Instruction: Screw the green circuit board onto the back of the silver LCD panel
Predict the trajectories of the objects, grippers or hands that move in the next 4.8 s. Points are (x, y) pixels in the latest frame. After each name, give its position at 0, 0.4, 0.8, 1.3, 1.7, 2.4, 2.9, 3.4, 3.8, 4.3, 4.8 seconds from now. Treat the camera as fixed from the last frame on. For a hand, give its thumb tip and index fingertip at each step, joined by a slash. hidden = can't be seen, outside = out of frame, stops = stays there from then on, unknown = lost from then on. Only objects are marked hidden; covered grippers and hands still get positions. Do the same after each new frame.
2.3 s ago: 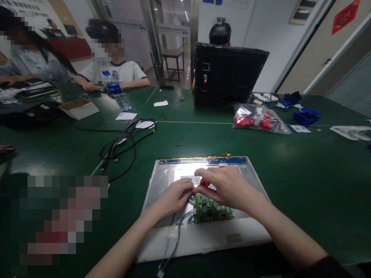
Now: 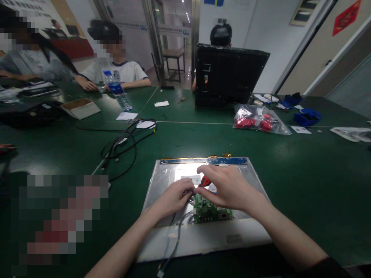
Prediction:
right hand: (198, 188)/(200, 178) (202, 186)/(199, 176) (198, 186)/(198, 174) (196, 190)/(199, 178) (203, 190)/(197, 176) (201, 188)/(196, 172) (204, 187)/(196, 171) (200, 184)/(196, 168) (197, 186)/(198, 178) (197, 188)/(197, 176) (198, 187)/(197, 175)

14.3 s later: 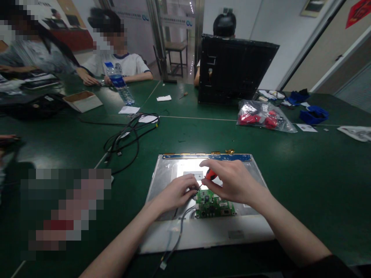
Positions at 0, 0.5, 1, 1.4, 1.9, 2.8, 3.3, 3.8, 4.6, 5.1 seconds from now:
red-handled screwdriver: (210, 175) (211, 175) (209, 177) (209, 178) (210, 176) (218, 167) (219, 168) (217, 174) stops
left hand: (195, 192)/(198, 193) (195, 192)/(198, 193) (195, 191)/(198, 194) (193, 191)/(197, 194) (193, 191)/(197, 193) (190, 178)/(195, 175) (187, 180)/(189, 183) (194, 214)/(197, 217) stops
right hand: (205, 180)/(200, 170) (205, 181)/(202, 169) (202, 183)/(201, 171) (205, 182)/(201, 171) (205, 181)/(202, 170) (213, 172)/(210, 160) (214, 173)/(211, 160) (212, 179)/(209, 168) (211, 183)/(209, 172) (212, 182)/(209, 171)

